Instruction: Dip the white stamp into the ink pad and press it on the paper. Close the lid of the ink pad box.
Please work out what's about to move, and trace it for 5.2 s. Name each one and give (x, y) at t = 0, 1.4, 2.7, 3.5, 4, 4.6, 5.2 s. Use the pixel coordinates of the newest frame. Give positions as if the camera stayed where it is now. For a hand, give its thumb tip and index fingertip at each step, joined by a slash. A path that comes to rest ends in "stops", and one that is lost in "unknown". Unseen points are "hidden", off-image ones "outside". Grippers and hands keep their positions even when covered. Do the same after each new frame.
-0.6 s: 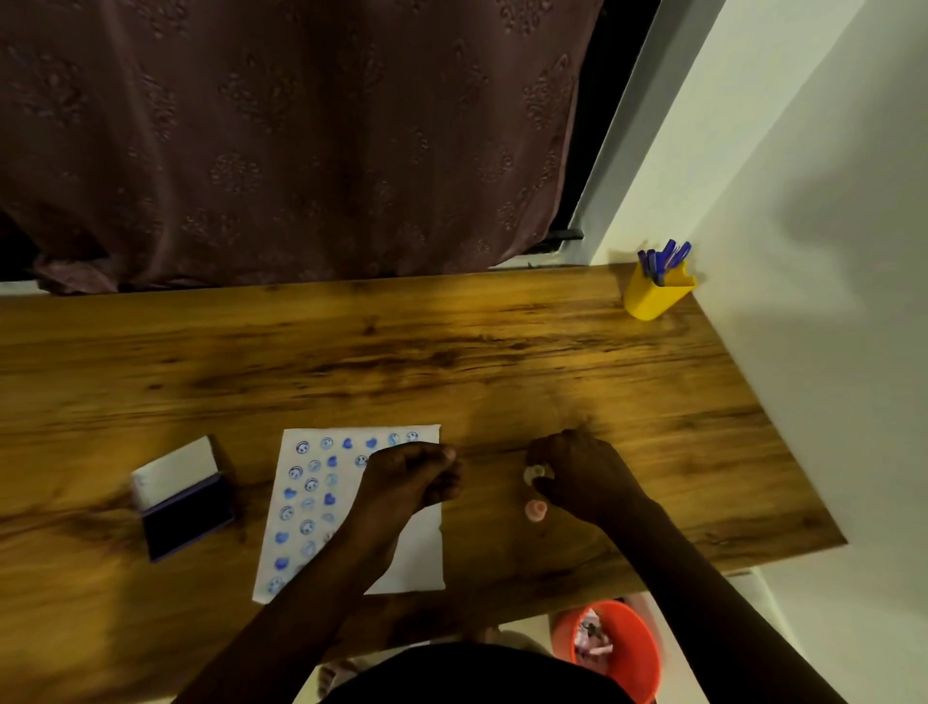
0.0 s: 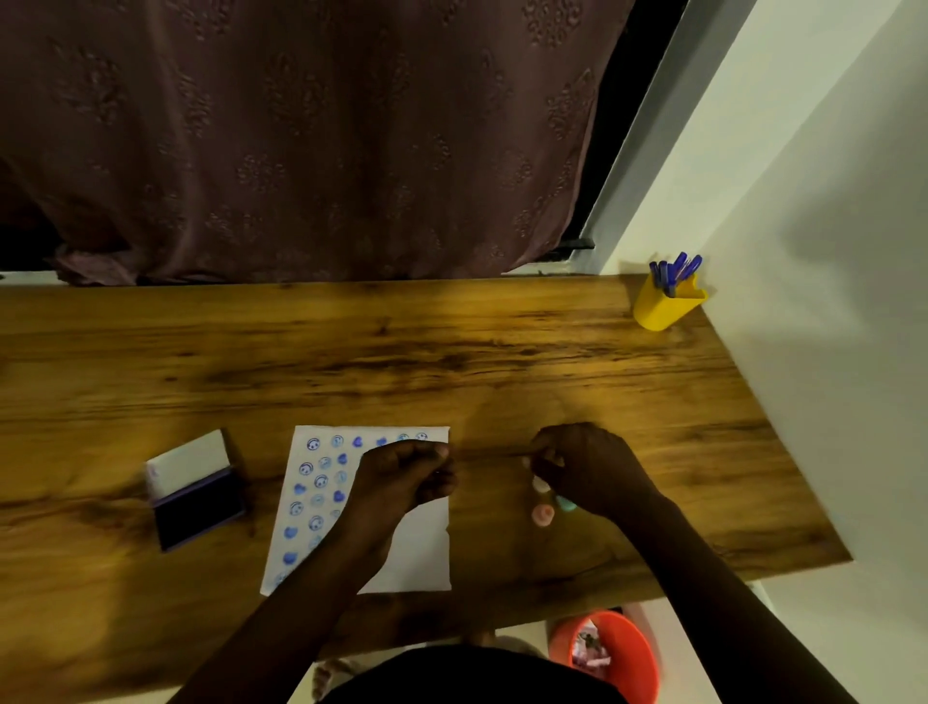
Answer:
ink pad box with white lid: (194, 492) (194, 492) (187, 491) (192, 512) (198, 516) stops
left hand: (441, 453)/(450, 450) (120, 514)/(106, 477) (128, 514)/(139, 476) (137, 543)/(141, 514) (137, 555)/(146, 534) (146, 555)/(152, 535) (169, 567)/(159, 514)
right hand: (530, 458)/(534, 458) (218, 480)/(238, 447) (232, 461)/(220, 449) (192, 492)/(227, 463) (226, 506)/(229, 473) (232, 510)/(226, 480) (234, 509)/(225, 474)

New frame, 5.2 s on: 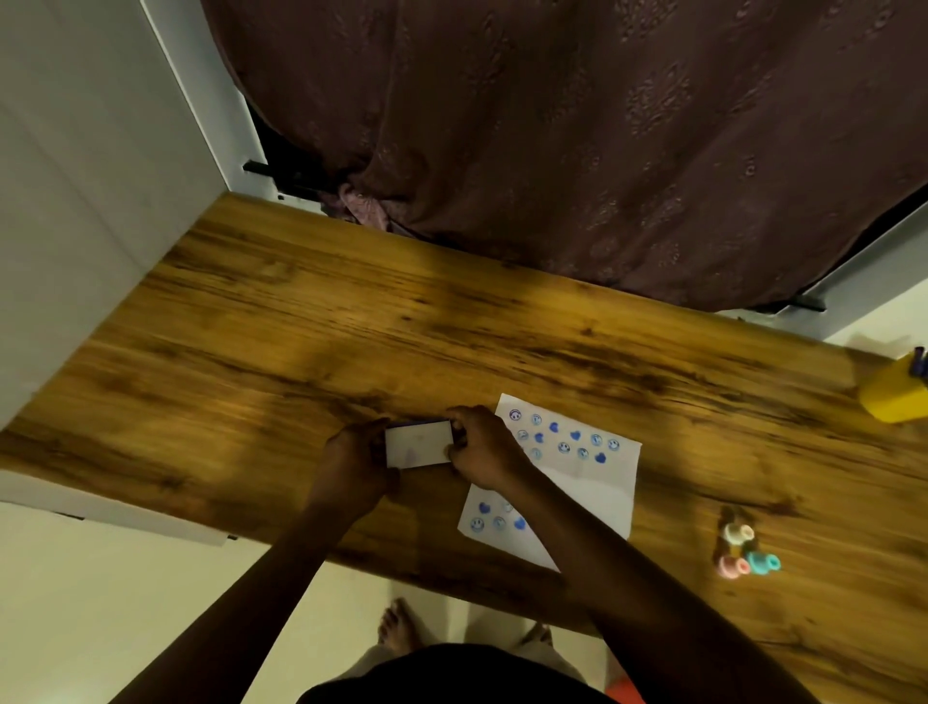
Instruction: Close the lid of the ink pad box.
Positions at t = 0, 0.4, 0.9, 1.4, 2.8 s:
ink pad box with white lid: (419, 444) (418, 443) (434, 432) (561, 406) (717, 446)
left hand: (394, 476)/(391, 429) (391, 474)/(395, 433) (415, 457)/(409, 425) (544, 434)/(533, 375) (717, 470)/(704, 426)
right hand: (450, 448)/(443, 415) (451, 446)/(447, 413) (470, 434)/(466, 408) (597, 417)/(598, 391) (750, 467)/(752, 445)

